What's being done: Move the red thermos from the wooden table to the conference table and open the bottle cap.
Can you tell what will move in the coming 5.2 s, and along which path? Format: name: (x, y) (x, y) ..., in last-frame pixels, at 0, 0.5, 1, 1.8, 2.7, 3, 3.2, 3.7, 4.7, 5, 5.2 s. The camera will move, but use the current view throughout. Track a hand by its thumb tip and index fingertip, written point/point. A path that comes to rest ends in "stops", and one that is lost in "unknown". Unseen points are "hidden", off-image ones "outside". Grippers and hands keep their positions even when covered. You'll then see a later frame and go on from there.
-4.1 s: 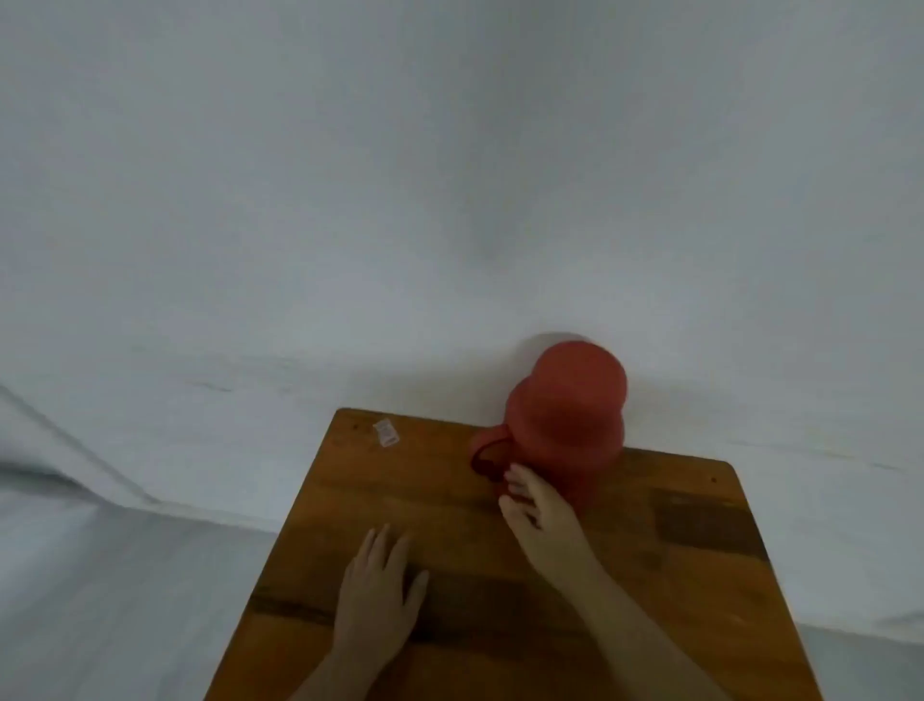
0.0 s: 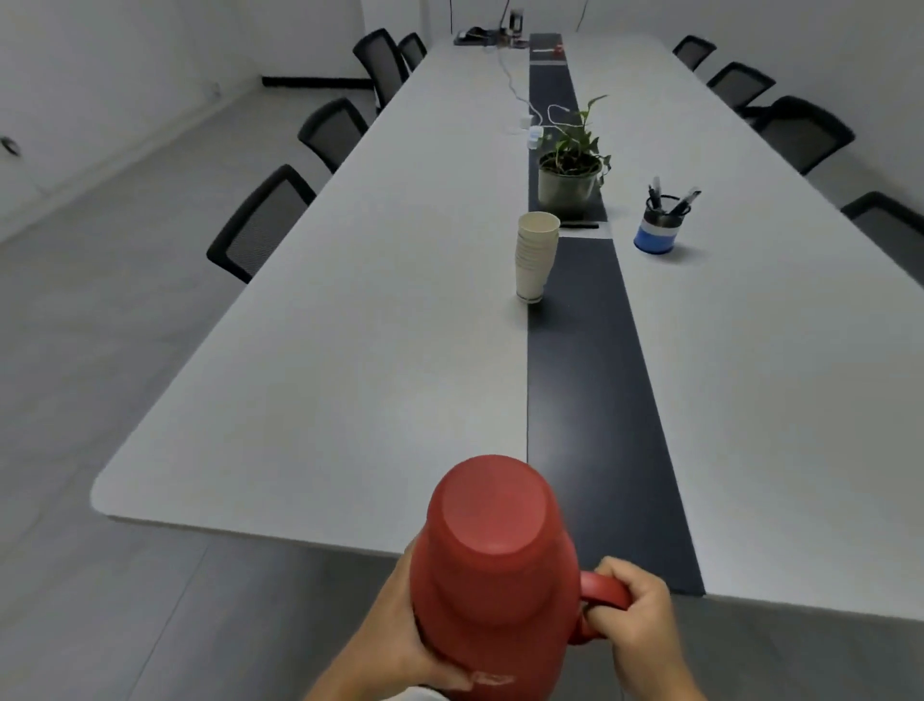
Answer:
red thermos: (495, 607) (450, 379) (434, 302) (414, 272) (414, 281) (414, 278) (413, 283) (405, 276) (412, 273) stops
red cup-shaped thermos cap: (494, 523) (440, 301) (426, 232) (393, 185) (385, 194) (389, 193) (387, 193) (368, 186) (388, 192) stops
right hand: (589, 628)/(597, 617) (496, 377)/(501, 364) (476, 297)/(477, 285) (418, 211)/(411, 190) (381, 227)/(398, 203) (381, 225)/(391, 198) (374, 217)/(397, 193) (369, 217)/(385, 197) (397, 237)/(390, 201) (385, 234)/(384, 202) (412, 236)/(376, 212)

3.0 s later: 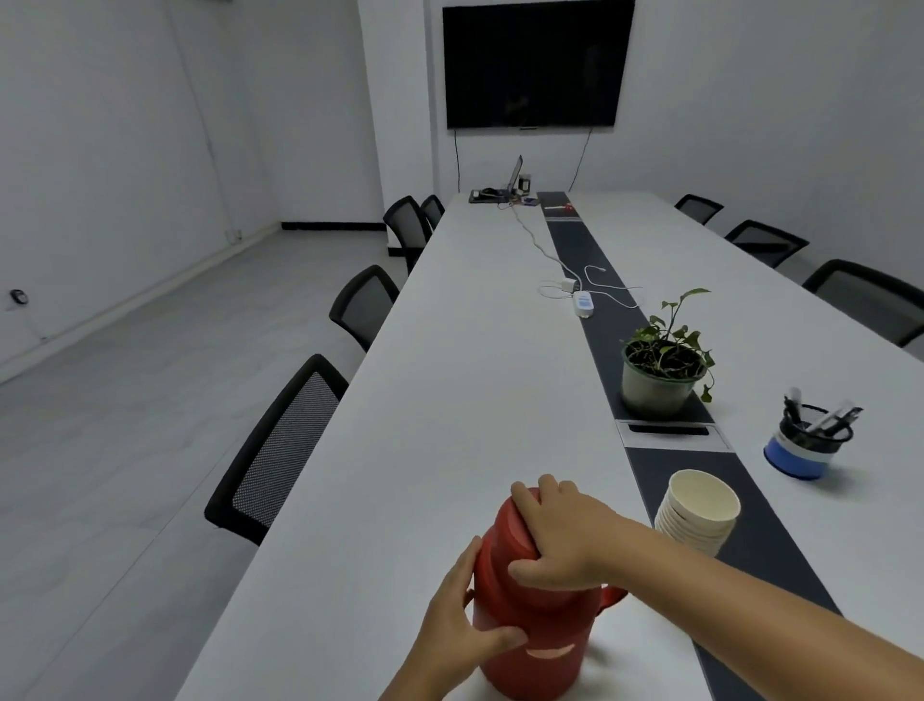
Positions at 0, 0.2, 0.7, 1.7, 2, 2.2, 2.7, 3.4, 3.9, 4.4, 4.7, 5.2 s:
red cup-shaped thermos cap: (537, 542) (531, 536) (524, 542) (537, 542) (537, 544) (538, 555) (538, 545) (572, 538) (557, 504) (730, 686) outside (390, 569)
left hand: (524, 645)/(483, 535) (535, 649)/(486, 528) (535, 647)/(491, 529) (558, 657)/(503, 537) (560, 658)/(509, 542) (563, 659)/(505, 540) (560, 663)/(510, 542) (573, 647)/(531, 528) (566, 646)/(527, 545) (578, 660)/(489, 573) outside outside/(267, 663)
right hand: (503, 563)/(501, 490) (487, 542)/(511, 482) (492, 567)/(493, 491) (532, 585)/(501, 497) (514, 586)/(494, 500) (563, 594)/(488, 529) (533, 599)/(498, 496) (583, 573)/(556, 482) (554, 543)/(535, 444) outside/(720, 621) outside/(550, 693) (365, 613)/(415, 543)

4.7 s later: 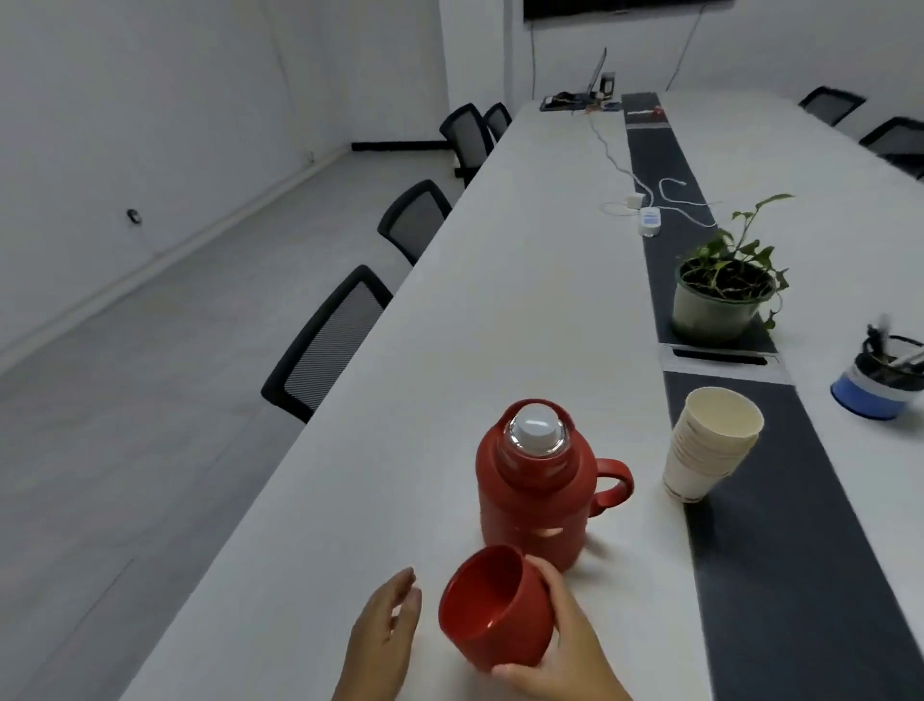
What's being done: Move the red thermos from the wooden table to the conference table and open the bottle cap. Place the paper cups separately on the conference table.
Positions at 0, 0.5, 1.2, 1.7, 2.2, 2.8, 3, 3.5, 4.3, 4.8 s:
red thermos: (537, 489) (537, 489) (537, 489) (533, 508) (537, 495) (549, 482) stops
red cup-shaped thermos cap: (495, 608) (403, 453) (419, 428) stops
white thermos stopper: (536, 428) (536, 428) (536, 428) (534, 429) (545, 419) (517, 504) (444, 542) (442, 485) stops
left hand: (413, 599)/(418, 573) (296, 547)/(301, 512) (315, 540)/(315, 507) (522, 507)/(517, 432) (527, 495)/(537, 418) (440, 536)/(416, 469) (346, 569)/(319, 520) (325, 577)/(318, 525) (510, 557)/(474, 477) (633, 541)/(597, 510)
right hand: (489, 676)/(514, 558) (379, 485)/(428, 436) (402, 512)/(424, 477) (511, 423)/(539, 407) (528, 407)/(552, 409) (498, 533)/(526, 502) (431, 559)/(454, 511) (433, 494)/(455, 489) (686, 542)/(705, 522) (699, 471)/(755, 416)

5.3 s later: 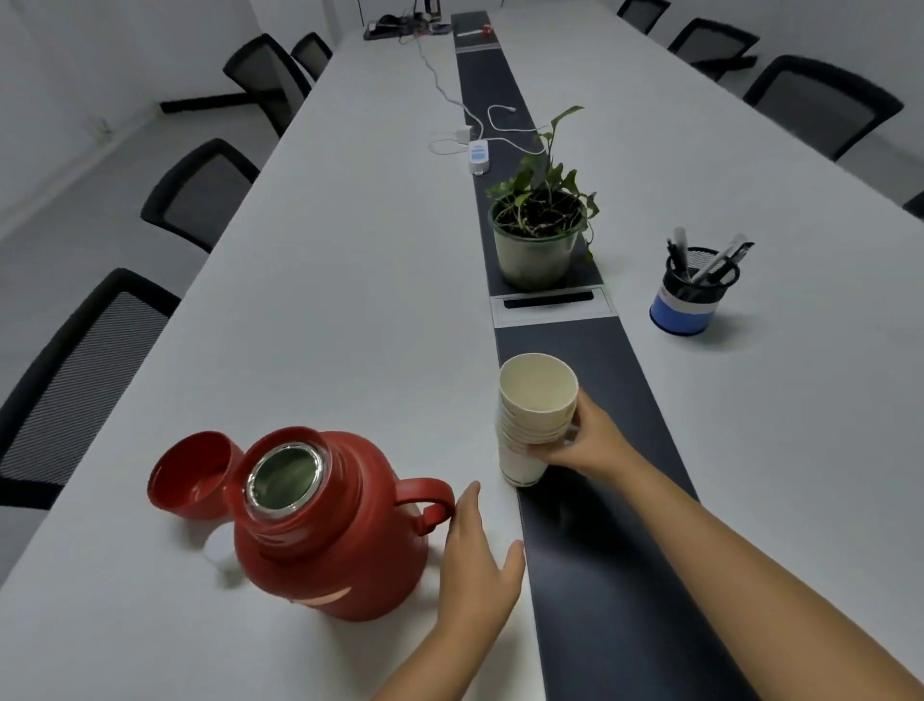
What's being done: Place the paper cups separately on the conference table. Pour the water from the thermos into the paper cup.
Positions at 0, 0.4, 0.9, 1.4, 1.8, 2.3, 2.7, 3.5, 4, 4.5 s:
red thermos: (332, 523) (332, 523) (332, 523) (332, 523) (332, 523) (332, 523) (332, 523) (332, 523) (329, 529) (311, 602)
stack of paper cups: (534, 418) (600, 597) outside (553, 637) (530, 630) (544, 633) stops
left hand: (514, 532)/(469, 473) (568, 691)/(555, 595) outside (565, 694)/(524, 623) outside/(494, 616) outside outside outside (243, 675)/(212, 535) outside/(230, 545)
right hand: (521, 451)/(534, 386) (620, 677)/(605, 556) outside outside outside outside outside/(18, 678) outside/(188, 690) (389, 550)/(394, 478) (369, 679)/(356, 683)

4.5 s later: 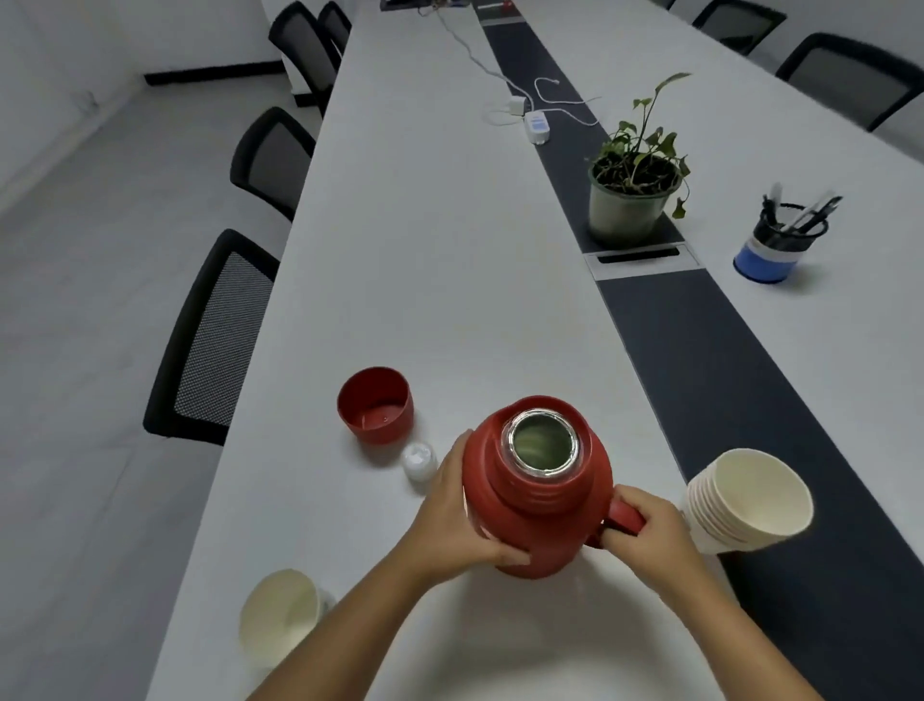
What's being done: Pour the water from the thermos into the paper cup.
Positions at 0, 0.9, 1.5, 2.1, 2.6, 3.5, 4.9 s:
red thermos: (537, 489) outside outside outside outside outside (393, 700)
left hand: (530, 564)/(501, 432) outside/(366, 676) outside/(355, 671) outside/(352, 673) outside/(354, 679) outside/(356, 684) outside/(330, 650)
right hand: (602, 541)/(603, 538) (493, 681)/outside (447, 659)/(445, 680) (436, 639)/(440, 655) (438, 639)/(445, 651) (433, 637)/(445, 645) (433, 676)/(460, 673)

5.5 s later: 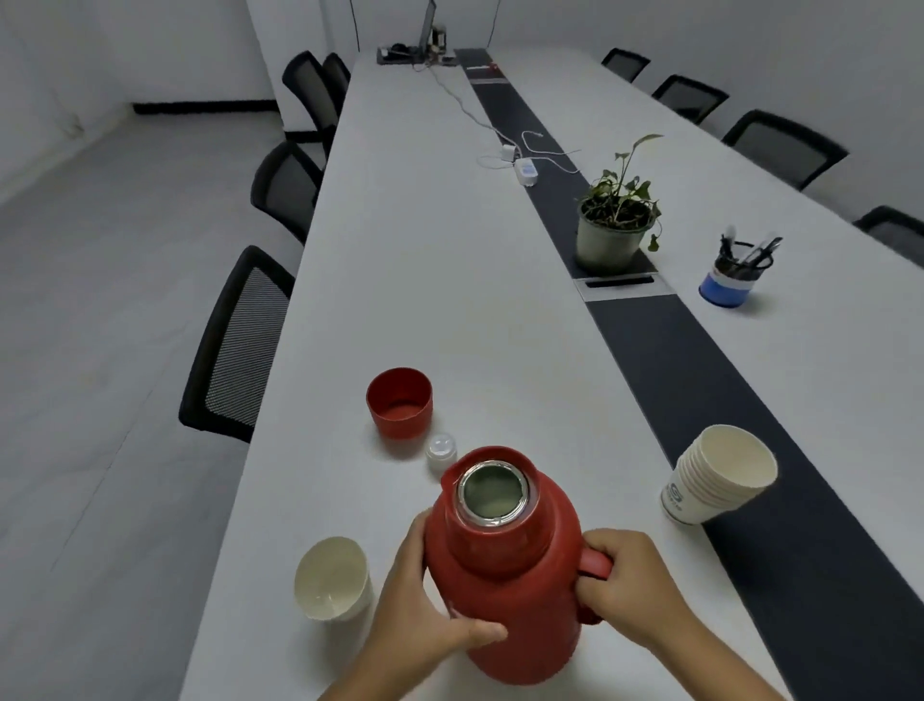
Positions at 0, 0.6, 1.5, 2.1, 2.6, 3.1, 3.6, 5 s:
red thermos: (505, 567) (549, 392) (546, 374) stops
stack of paper cups: (719, 474) (719, 474) (719, 474) (718, 475) (700, 488) (697, 495) stops
white paper cup: hidden hidden hidden (746, 456) (794, 444) (818, 498) outside hidden
left hand: (508, 647)/(468, 508) (550, 428)/(540, 344) (591, 472)/(596, 426) (769, 495)/(747, 435) (757, 499)/(736, 440) (647, 535)/(633, 483) outside (474, 475)/(451, 430)
right hand: (587, 590)/(594, 596) (606, 418)/(627, 414) (714, 426)/(713, 419) (761, 504)/(757, 481) (793, 470)/(818, 465) (786, 541)/(853, 466) outside/(386, 682) (594, 454)/(605, 420)

